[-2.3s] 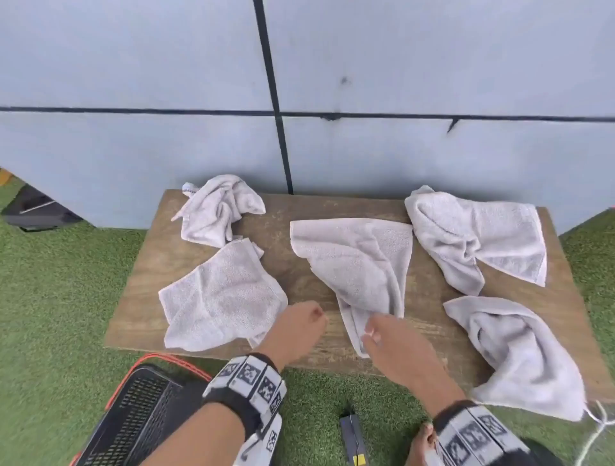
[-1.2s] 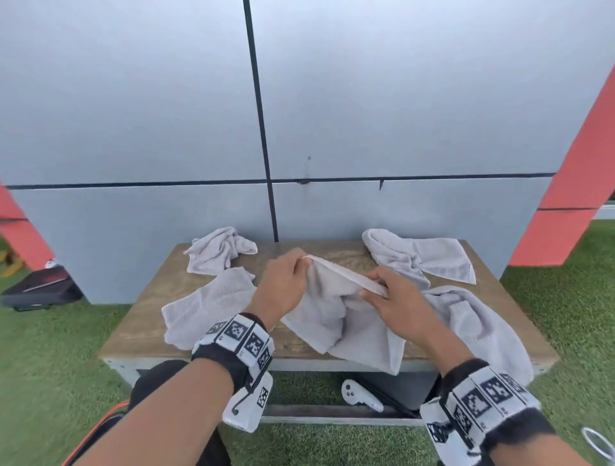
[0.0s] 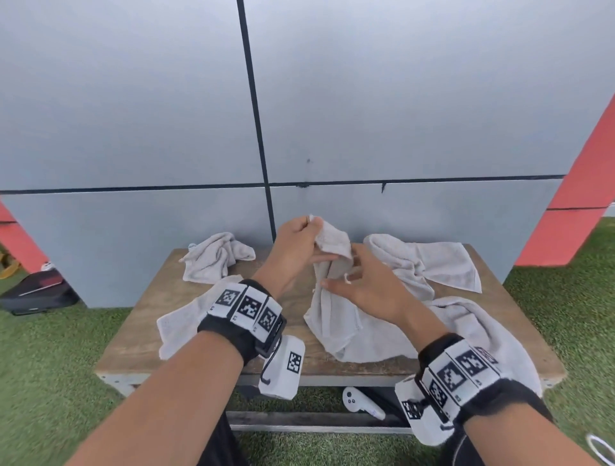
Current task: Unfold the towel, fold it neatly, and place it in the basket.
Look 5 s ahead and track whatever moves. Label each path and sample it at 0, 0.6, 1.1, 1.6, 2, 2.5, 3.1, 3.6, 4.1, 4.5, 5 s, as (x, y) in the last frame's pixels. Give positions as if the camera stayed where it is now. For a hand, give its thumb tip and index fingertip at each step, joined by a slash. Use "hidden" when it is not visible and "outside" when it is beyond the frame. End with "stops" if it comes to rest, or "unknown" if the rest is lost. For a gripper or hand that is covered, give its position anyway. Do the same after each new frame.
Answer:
light grey towel with checkered stripe: (341, 307) (334, 311) (334, 318) (333, 303) (339, 319) (347, 345) (319, 211) (313, 202) (313, 224) (318, 250) (331, 261)
left hand: (318, 219)/(328, 234) (298, 215)/(308, 229) (336, 252)/(327, 239) (278, 227)/(280, 236) (286, 290)/(278, 297) (334, 349)/(331, 344) (292, 195)/(285, 202) (258, 163)/(261, 166) (256, 204)/(256, 208) (258, 247)/(258, 251) (256, 246)/(253, 255)
right hand: (325, 278)/(335, 256) (336, 253)/(337, 269) (328, 253)/(324, 264) (375, 278)/(382, 293) (414, 284)/(406, 285) (371, 337)/(369, 344) (356, 186)/(356, 190) (359, 165)/(356, 170) (367, 210)/(364, 211) (391, 246)/(382, 244) (413, 252)/(414, 256)

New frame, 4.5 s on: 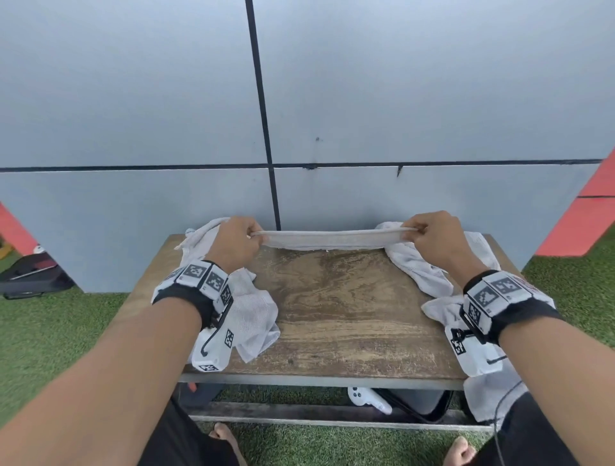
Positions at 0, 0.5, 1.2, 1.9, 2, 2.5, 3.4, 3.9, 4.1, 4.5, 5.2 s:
light grey towel with checkered stripe: (329, 240) (346, 260) (350, 339) (336, 317) (336, 319) (340, 314) (345, 324) (346, 318) stops
left hand: (262, 236)/(262, 241) (261, 237)/(256, 247) (273, 282)/(270, 292) (279, 256)/(273, 259) (281, 259)/(278, 262) (328, 272)/(328, 258) (354, 286)/(354, 285) (351, 278)/(348, 275) (354, 276)/(352, 276) (358, 276)/(356, 276) (356, 276)/(351, 278)
right hand: (413, 237)/(401, 236) (444, 248)/(443, 252) (428, 289)/(434, 296) (381, 255)/(378, 258) (377, 257)/(378, 260) (359, 266)/(360, 262) (362, 288)/(360, 283) (360, 276)/(358, 274) (362, 276)/(358, 274) stops

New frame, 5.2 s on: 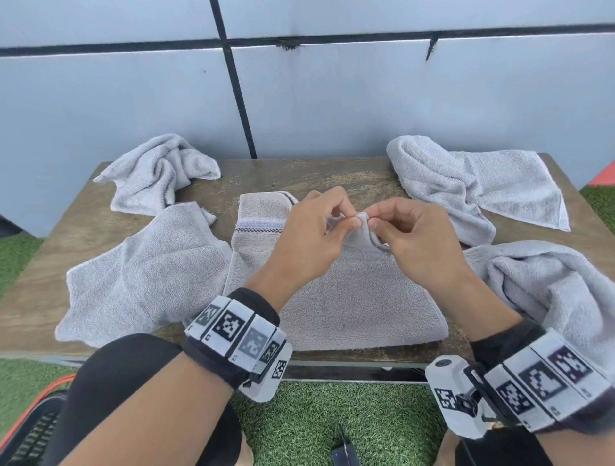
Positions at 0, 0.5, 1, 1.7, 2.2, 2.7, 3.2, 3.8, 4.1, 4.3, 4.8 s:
light grey towel with checkered stripe: (341, 283) (342, 284) (342, 287) (345, 287) (343, 282) (343, 286) (340, 291) (343, 99) (354, 140) (340, 296) (344, 307)
left hand: (358, 220)/(350, 223) (356, 221)/(350, 226) (360, 242)/(351, 246) (321, 241)/(300, 255) (249, 254)/(242, 250) (227, 258)/(224, 254) (213, 248)/(209, 246) outside (173, 102)/(175, 114) (222, 287)/(217, 294) (241, 265)/(238, 270)
right hand: (372, 222)/(362, 218) (359, 227)/(360, 221) (368, 232)/(362, 232) (409, 200)/(405, 201) (443, 187)/(438, 184) (447, 195)/(444, 193) (462, 214)/(460, 214) outside (573, 102)/(556, 115) (495, 298)/(493, 313) (464, 265)/(461, 278)

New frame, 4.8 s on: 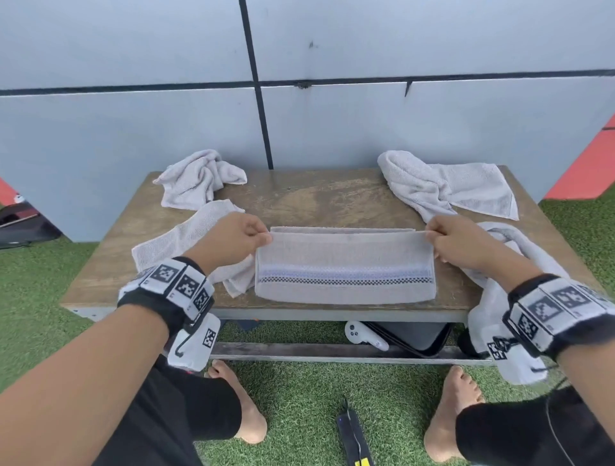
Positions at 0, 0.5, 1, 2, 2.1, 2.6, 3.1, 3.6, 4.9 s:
left hand: (271, 235)/(268, 239) (283, 225)/(280, 229) (283, 234)/(273, 237) (280, 267)/(269, 270) (280, 267)/(263, 273) (266, 263)/(252, 272) (270, 280)/(261, 290) (335, 251)/(338, 230) (304, 250)/(288, 228)
right hand: (431, 234)/(429, 243) (413, 230)/(416, 241) (406, 238)/(411, 240) (424, 275)/(430, 278) (421, 271)/(433, 283) (434, 270)/(444, 286) (427, 297)/(437, 300) (349, 259)/(349, 237) (369, 266)/(385, 260)

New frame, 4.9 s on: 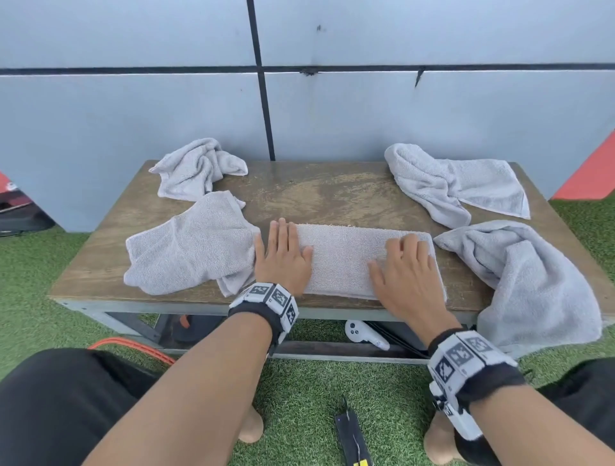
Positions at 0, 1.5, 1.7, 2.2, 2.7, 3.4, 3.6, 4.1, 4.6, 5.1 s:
light grey towel with checkered stripe: (348, 261) (348, 260) (345, 256) (337, 276) (339, 267) (338, 276) (338, 276) (340, 272) stops
left hand: (306, 244)/(291, 222) (311, 297)/(323, 281) (319, 270)/(317, 278) (315, 269)/(302, 276) (311, 234)/(300, 248) (310, 239)/(300, 246) (312, 236)/(302, 244) (309, 228)/(300, 238) (309, 232)/(304, 240) (317, 229)/(312, 225)
right hand: (375, 263)/(391, 257) (384, 306)/(359, 275) (367, 294)/(359, 287) (361, 263)/(377, 279) (362, 246)/(371, 260) (367, 255)/(375, 256) (363, 244)/(372, 234) (368, 241)/(372, 241) (363, 231)/(367, 232) (362, 232)/(371, 229)

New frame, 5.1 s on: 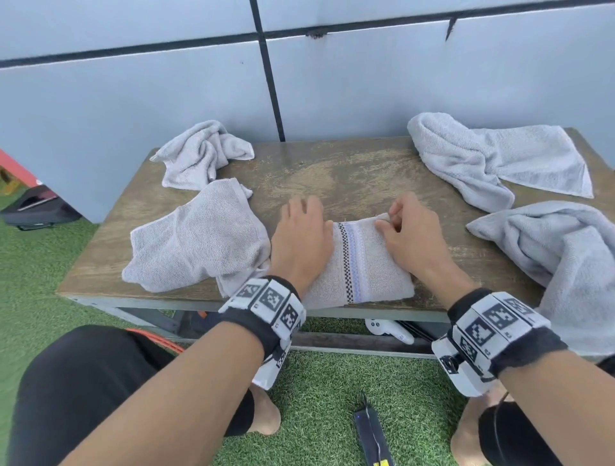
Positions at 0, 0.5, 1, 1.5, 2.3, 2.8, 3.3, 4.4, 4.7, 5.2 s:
light grey towel with checkered stripe: (354, 261) (350, 262) (347, 267) (353, 267) (334, 250) outside outside outside outside outside
left hand: (327, 218)/(322, 214) (363, 261)/(357, 222) (335, 251)/(325, 221) (342, 268)/(304, 237) (326, 237)/(322, 231) outside outside outside outside outside
right hand: (380, 219)/(391, 216) (348, 248)/(344, 226) (363, 251)/(361, 221) (377, 250)/(403, 238) (349, 236)/(366, 216) (68, 259)/(54, 182) (43, 383)/(16, 375) (107, 456)/(107, 449) (78, 431)/(81, 429) (20, 335)/(5, 344)

